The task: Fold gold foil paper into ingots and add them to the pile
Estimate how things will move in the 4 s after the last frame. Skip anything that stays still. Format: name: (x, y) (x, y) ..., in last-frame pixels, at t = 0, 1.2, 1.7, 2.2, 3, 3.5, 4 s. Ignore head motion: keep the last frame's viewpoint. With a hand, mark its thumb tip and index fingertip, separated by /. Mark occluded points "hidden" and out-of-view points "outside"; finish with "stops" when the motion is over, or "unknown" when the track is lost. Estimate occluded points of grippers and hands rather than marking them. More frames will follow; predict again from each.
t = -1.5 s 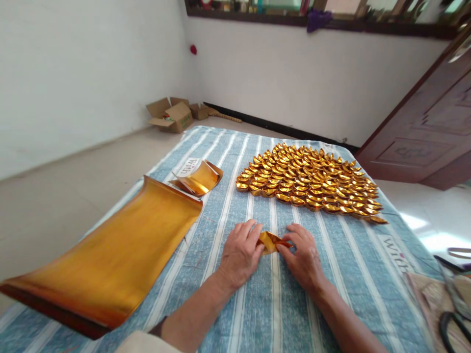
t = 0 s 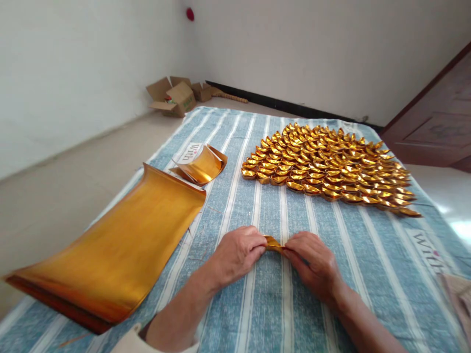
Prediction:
small folded gold foil piece: (273, 244) (273, 244) (272, 244) (273, 243) (264, 243) (260, 243) (259, 242)
left hand: (264, 247)/(268, 253) (261, 242)/(266, 246) (262, 242)/(264, 245) (262, 240)/(265, 244) (266, 266)/(272, 267) (296, 306)/(286, 268) (304, 303)/(285, 256)
right hand: (287, 250)/(284, 253) (287, 242)/(281, 242) (286, 242)/(281, 243) (285, 242)/(281, 243) (283, 246)/(276, 243) stops

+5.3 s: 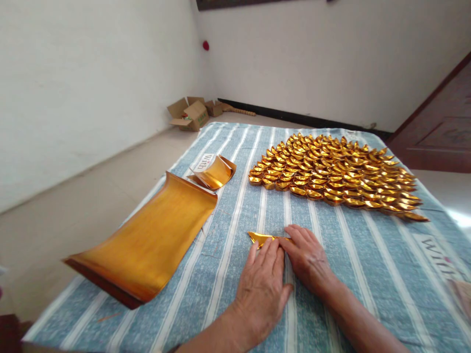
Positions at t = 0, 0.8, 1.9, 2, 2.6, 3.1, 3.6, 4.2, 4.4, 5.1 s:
small folded gold foil piece: (264, 239) (275, 242) (276, 250) (275, 250) (269, 249) (268, 249) (271, 259) (269, 251) stops
left hand: (291, 282)/(285, 251) (269, 236)/(266, 240) (270, 244)/(272, 249) (268, 244)/(272, 248) (262, 246)/(269, 251) (267, 253)/(272, 254) (270, 256)/(272, 254) (270, 258)/(272, 253) (270, 258)/(271, 253) (263, 259)/(271, 249)
right hand: (285, 246)/(279, 243) (281, 245)/(278, 243) (287, 258)/(280, 265) (285, 258)/(278, 264) (277, 268)/(267, 267) (273, 266)/(268, 270) (278, 271)/(272, 270) (274, 262)/(271, 263) (272, 259)/(273, 260) (270, 255)/(279, 261)

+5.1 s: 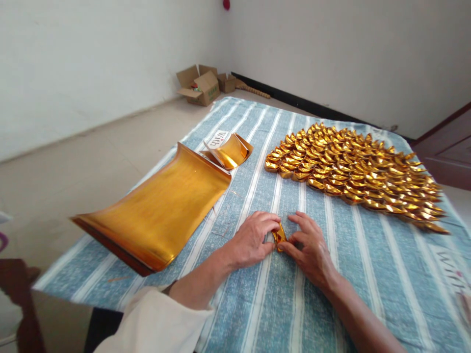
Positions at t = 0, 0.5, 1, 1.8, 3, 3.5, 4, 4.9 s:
small folded gold foil piece: (279, 236) (279, 236) (277, 231) (277, 232) (278, 233) (278, 229) (285, 225) (286, 222)
left hand: (273, 244)/(283, 236) (272, 232)/(283, 228) (267, 226)/(275, 221) (273, 230)/(274, 236) (271, 231)/(274, 237) (276, 228)/(271, 235) (284, 226)/(282, 227) (288, 230)/(285, 230)
right hand: (280, 242)/(287, 248) (279, 241)/(287, 248) (278, 240)/(287, 247) (281, 239)/(283, 244) (281, 240)/(285, 246) (288, 243)/(287, 250) (290, 246)/(285, 247) (291, 237)/(285, 244)

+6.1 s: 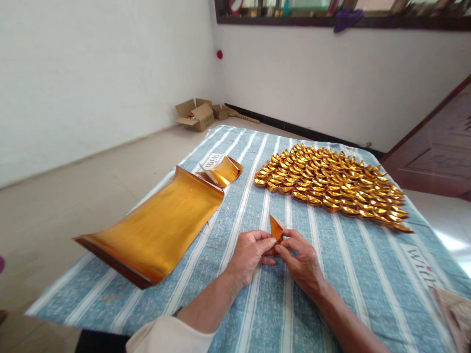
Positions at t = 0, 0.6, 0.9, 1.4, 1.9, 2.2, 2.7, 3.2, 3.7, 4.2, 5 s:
small folded gold foil piece: (276, 232) (274, 232) (286, 240) (274, 249) (270, 255) (270, 250) (269, 245) (270, 245) (269, 246) (268, 245) (270, 238)
left hand: (280, 239)/(277, 242) (275, 237)/(277, 240) (277, 243)/(283, 242) (273, 249)/(274, 252) (268, 255)/(276, 251) (267, 255)/(274, 254) (269, 255)/(272, 252) (269, 256)/(271, 246) (265, 255)/(269, 231) (262, 243)/(266, 239) (268, 238)/(269, 237)
right hand: (278, 246)/(276, 254) (276, 246)/(278, 248) (285, 243)/(284, 235) (282, 255)/(275, 261) (275, 263)/(267, 262) (274, 261)/(268, 261) (272, 256)/(268, 257) (271, 252)/(274, 258) (270, 250)/(275, 259) (269, 249)/(272, 257) (271, 246)/(273, 251)

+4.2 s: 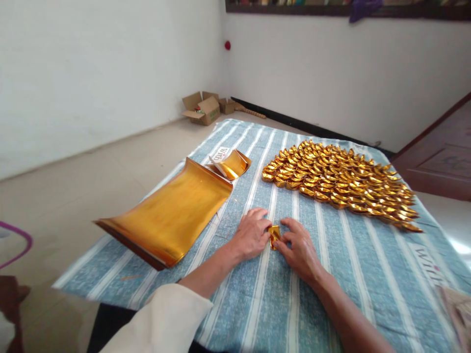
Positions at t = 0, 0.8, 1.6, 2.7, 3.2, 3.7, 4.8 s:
small folded gold foil piece: (274, 236) (277, 229) (279, 228) (278, 228) (278, 224) (280, 223) (283, 226)
left hand: (269, 234)/(273, 231) (276, 229)/(276, 229) (276, 230)/(275, 229) (277, 228)/(277, 227) (279, 224)/(274, 228) (280, 225)/(279, 230) (285, 229)/(284, 234)
right hand: (276, 241)/(278, 248) (279, 237)/(280, 241) (282, 233)/(285, 242) (277, 236)/(277, 241) (278, 232)/(280, 236) (278, 232)/(282, 239) (277, 234)/(282, 228)

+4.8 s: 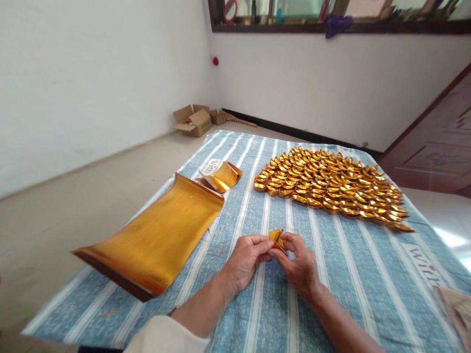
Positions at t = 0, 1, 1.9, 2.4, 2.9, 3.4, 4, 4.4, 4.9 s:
left hand: (279, 244)/(279, 248) (272, 240)/(274, 241) (273, 239)/(278, 237) (274, 240)/(280, 238) (275, 240)/(281, 240) (260, 231)/(269, 236) (273, 244)/(273, 242) (275, 247)/(272, 244) (274, 240)/(276, 241)
right hand: (272, 248)/(277, 241) (279, 249)/(272, 238) (278, 250)/(274, 242) (279, 250)/(275, 250) (281, 249)/(276, 250) (280, 250)/(276, 245) (286, 247)/(278, 242) (282, 254)/(277, 242) (283, 254)/(275, 243)

